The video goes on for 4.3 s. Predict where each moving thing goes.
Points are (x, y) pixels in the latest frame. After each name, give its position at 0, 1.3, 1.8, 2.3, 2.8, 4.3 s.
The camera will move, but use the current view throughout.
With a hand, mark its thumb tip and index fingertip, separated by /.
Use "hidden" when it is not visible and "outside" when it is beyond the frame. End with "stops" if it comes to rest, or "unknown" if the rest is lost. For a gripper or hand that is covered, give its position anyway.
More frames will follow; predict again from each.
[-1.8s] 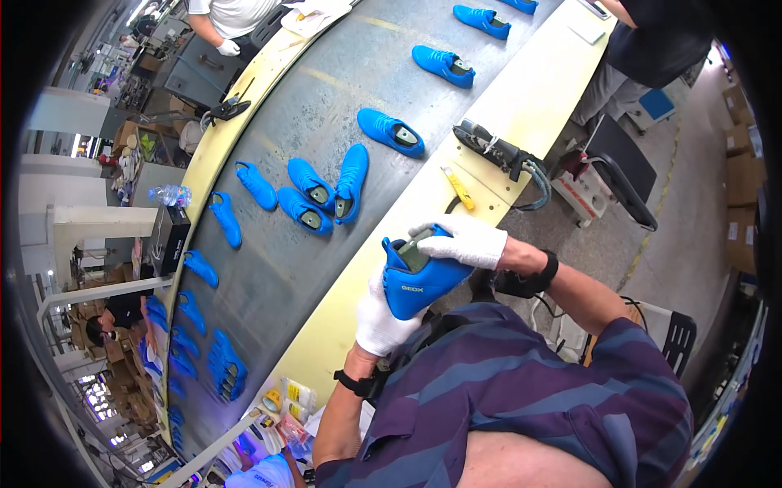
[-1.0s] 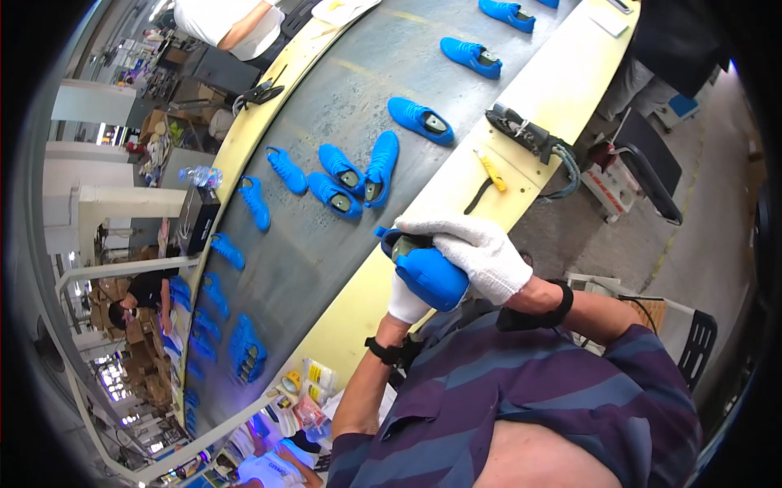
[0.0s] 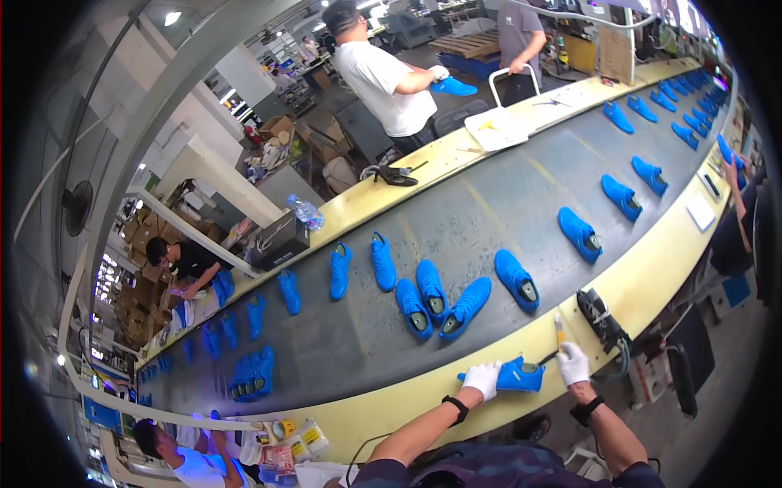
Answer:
blue sneaker: (512, 377) (532, 381) (536, 380) (538, 379) (541, 377) (544, 373)
black steam iron with hose: (600, 317) (595, 386) (579, 364) (577, 371) (590, 349) (584, 360)
left hand: (490, 383)/(494, 363) (515, 380)/(517, 374) (521, 376)/(523, 369) (523, 377)/(526, 366) (525, 374)/(529, 365) (531, 371)/(534, 361)
right hand: (560, 353)/(562, 344) (581, 377)/(587, 382) (567, 347)/(575, 356) (565, 362)/(575, 370) (576, 340)/(583, 349) (570, 357)/(580, 366)

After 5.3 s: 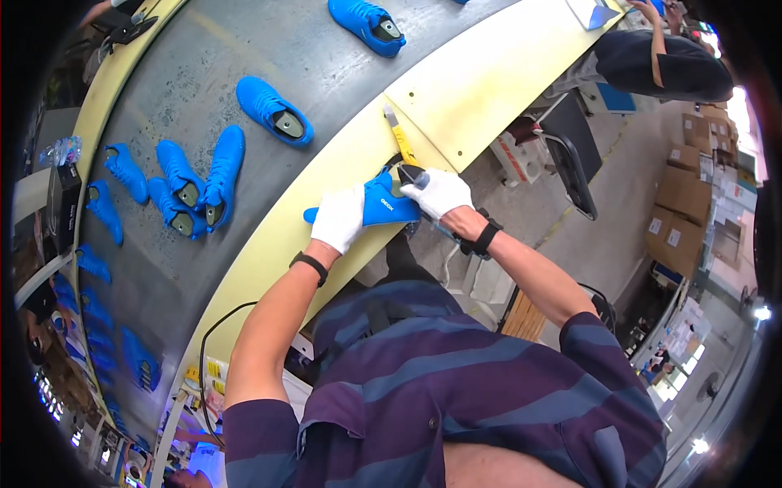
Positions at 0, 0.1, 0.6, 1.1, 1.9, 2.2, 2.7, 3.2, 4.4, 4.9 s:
blue sneaker: (379, 205) (379, 202) (380, 195) (383, 197) (384, 191) (385, 189) (389, 186) (390, 184) (441, 202) (408, 219)
black steam iron with hose: (428, 195) (419, 181) (440, 149) (431, 182) (447, 185) (444, 175) (454, 163) (445, 167) (469, 88) (469, 88)
left hand: (357, 208)/(357, 187) (358, 205)/(358, 183) (365, 209)/(359, 178) (364, 204)/(363, 178) (371, 202)/(368, 173) (367, 197)/(366, 171) (372, 197)/(369, 169) (375, 191)/(375, 166) (439, 218)/(431, 178) (393, 235)/(392, 192)
right hand: (404, 186)/(418, 188) (397, 180)/(413, 185) (418, 153)/(433, 153) (409, 185)/(426, 184) (424, 196)/(439, 189) (415, 187)/(432, 183) (434, 172)/(448, 170) (422, 181)/(435, 176) (478, 166)/(462, 163) (436, 203)/(430, 180)

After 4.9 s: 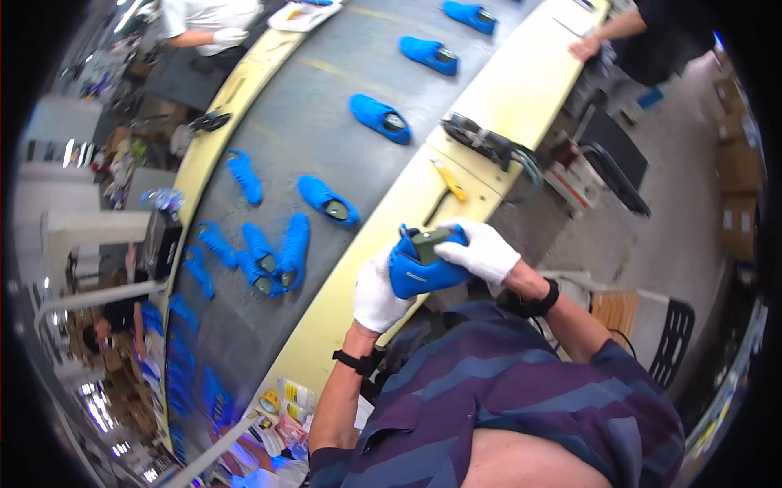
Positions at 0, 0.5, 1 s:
blue sneaker: (425, 265) (371, 256) (394, 267)
left hand: (418, 279)/(412, 245) (411, 279)/(389, 270) (398, 288)/(403, 279)
right hand: (439, 248)/(441, 231) (413, 290)/(402, 276) (417, 278)/(413, 266)

